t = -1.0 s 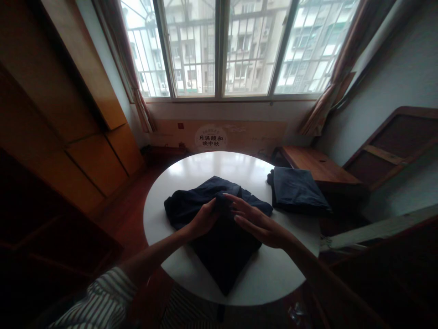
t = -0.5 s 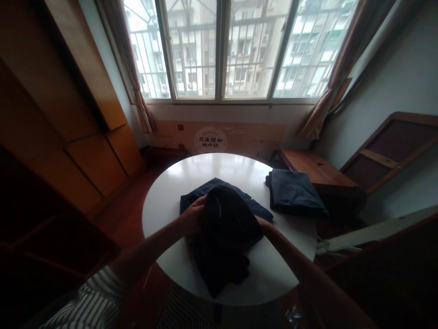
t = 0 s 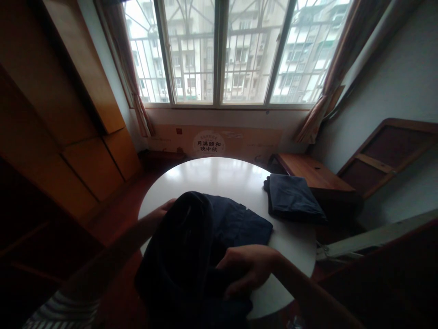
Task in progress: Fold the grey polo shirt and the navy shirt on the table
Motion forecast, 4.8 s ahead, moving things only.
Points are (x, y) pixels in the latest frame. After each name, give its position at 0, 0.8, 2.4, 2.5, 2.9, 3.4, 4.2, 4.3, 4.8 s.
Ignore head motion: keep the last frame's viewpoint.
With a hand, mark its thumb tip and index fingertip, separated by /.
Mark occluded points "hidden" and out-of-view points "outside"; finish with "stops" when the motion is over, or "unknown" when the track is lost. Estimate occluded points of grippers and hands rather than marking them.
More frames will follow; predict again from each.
navy short-sleeved button-up shirt: (198, 249) (216, 203) (227, 219) (227, 219) (234, 228) (223, 186) (210, 193) (209, 194) (215, 191)
left hand: (184, 218)/(189, 209) (201, 214)/(190, 225) (205, 176)/(204, 174) (203, 175)/(202, 173) (170, 200)/(171, 198) unknown
right hand: (236, 301)/(231, 292) (233, 217)/(238, 214) (242, 188)/(242, 185) (244, 187)/(244, 185) (276, 205)/(272, 200) (239, 183)/(241, 182) (222, 232)/(220, 209) (225, 224)/(221, 214) (248, 206)/(241, 205)

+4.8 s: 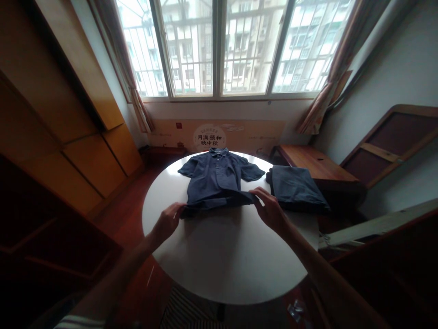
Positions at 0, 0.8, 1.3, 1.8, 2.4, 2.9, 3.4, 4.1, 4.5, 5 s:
navy short-sleeved button-up shirt: (218, 184) (215, 191) (217, 195) (219, 197) (219, 201) (220, 203) (219, 202) (219, 202) (220, 203) (219, 206)
left hand: (183, 209)/(188, 208) (170, 222)/(174, 219) (168, 228)/(168, 216) (163, 230)/(163, 221) (157, 235)/(158, 225) (152, 238)/(165, 228) (180, 230)/(183, 231) (196, 241)/(199, 243) (182, 228)/(183, 228) (168, 231)/(164, 222)
right hand: (251, 198)/(245, 197) (253, 221)/(241, 213) (268, 231)/(259, 216) (283, 229)/(277, 226) (288, 245)/(277, 237) (297, 250)/(277, 229) (264, 240)/(268, 250) (237, 268)/(230, 244) (250, 259)/(246, 270) (261, 263)/(253, 271)

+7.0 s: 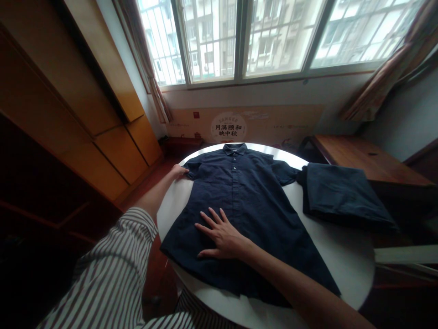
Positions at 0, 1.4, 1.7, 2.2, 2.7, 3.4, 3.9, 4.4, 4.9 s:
right hand: (200, 260)/(195, 225) (196, 260)/(190, 258) (203, 258)/(199, 232) unknown

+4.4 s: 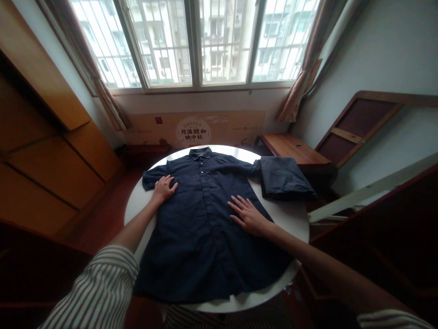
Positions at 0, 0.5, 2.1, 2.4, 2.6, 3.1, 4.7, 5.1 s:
left hand: (176, 184)/(174, 178) (160, 232)/(153, 223) (179, 206)/(181, 202) (180, 207)/(182, 203) (163, 190)/(163, 189) (156, 172)/(148, 173) (172, 166)/(170, 165) (170, 165)/(169, 163)
right hand: (232, 217)/(229, 204) (289, 239)/(285, 224) (234, 157)/(235, 155) (222, 179)/(225, 178) (223, 180)/(225, 172) (223, 181)/(225, 173) (229, 160)/(236, 161) (228, 159)/(232, 158)

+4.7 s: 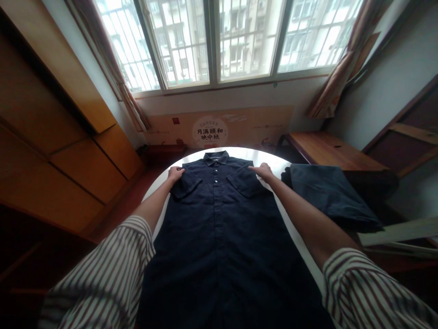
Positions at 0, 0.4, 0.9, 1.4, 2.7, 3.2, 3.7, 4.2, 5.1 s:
navy short-sleeved button-up shirt: (220, 233) (220, 230) (220, 224) (219, 218) (223, 232) stops
left hand: (185, 171)/(182, 169) (182, 170)/(182, 168) (183, 165)/(180, 163) (177, 239)/(185, 231) (131, 298)/(145, 291) (139, 297)/(151, 293) (140, 303)/(142, 301) (182, 243)/(183, 224) (178, 250)/(164, 233)
right hand: (249, 166)/(256, 167) (247, 165)/(251, 164) (245, 153)/(251, 149) (260, 237)/(252, 225) outside/(330, 315) (334, 324)/(312, 309) outside/(317, 317) (270, 266)/(261, 238) (270, 266)/(267, 237)

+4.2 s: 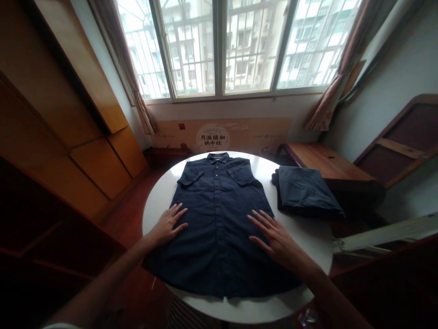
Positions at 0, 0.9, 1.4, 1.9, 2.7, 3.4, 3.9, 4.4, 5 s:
left hand: (184, 223)/(186, 210) (181, 230)/(169, 217) (181, 230)/(170, 217) (173, 234)/(168, 221) (146, 251)/(156, 240) (152, 241)/(152, 250) (149, 238)/(152, 241) (146, 236)/(148, 247) (148, 253)/(157, 241)
right hand: (254, 240)/(249, 220) (256, 243)/(255, 223) (256, 243)/(255, 223) (266, 244)/(269, 228) (307, 272)/(296, 254) unknown

